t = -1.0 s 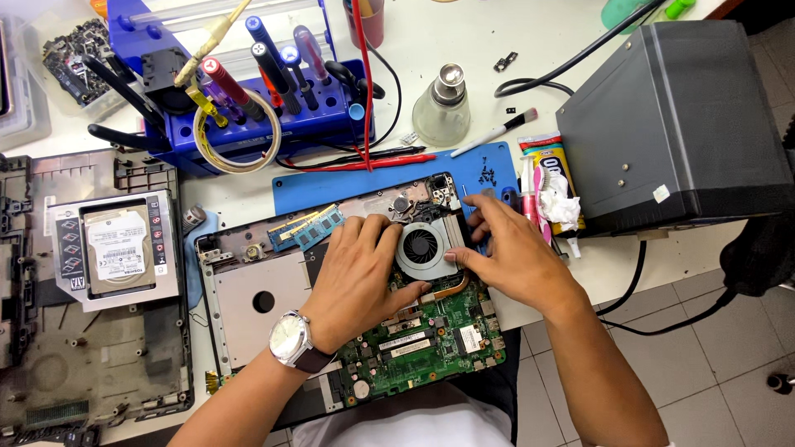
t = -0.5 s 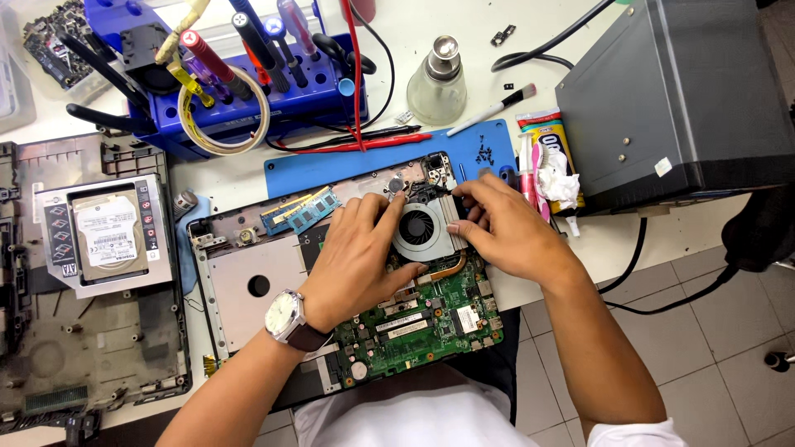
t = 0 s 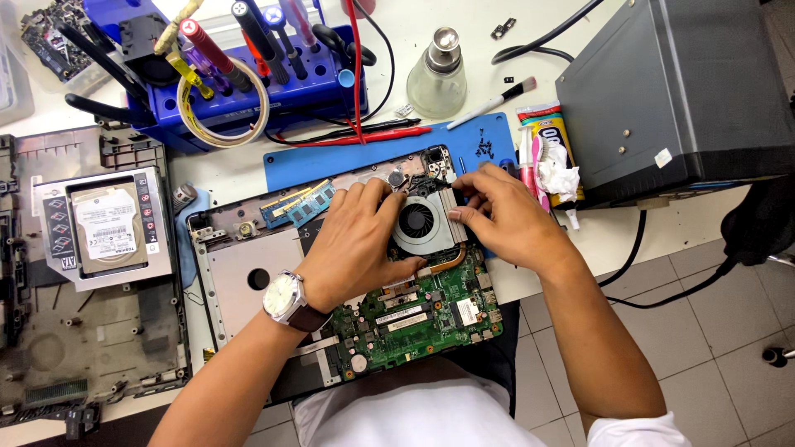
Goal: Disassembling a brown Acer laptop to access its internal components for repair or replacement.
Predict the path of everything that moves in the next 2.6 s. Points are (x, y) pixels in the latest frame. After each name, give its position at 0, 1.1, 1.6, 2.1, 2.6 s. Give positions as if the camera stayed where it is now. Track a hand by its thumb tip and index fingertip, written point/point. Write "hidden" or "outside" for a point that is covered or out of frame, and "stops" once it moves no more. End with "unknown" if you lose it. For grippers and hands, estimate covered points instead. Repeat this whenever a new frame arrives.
left hand: (415, 267)/(404, 200) (431, 264)/(429, 208) (435, 269)/(436, 230) (439, 275)/(439, 249) (454, 281)/(461, 248)
right hand: (455, 212)/(453, 188) (518, 200)/(502, 185) (530, 208)/(523, 203) (504, 206)/(511, 179) (514, 204)/(528, 169)

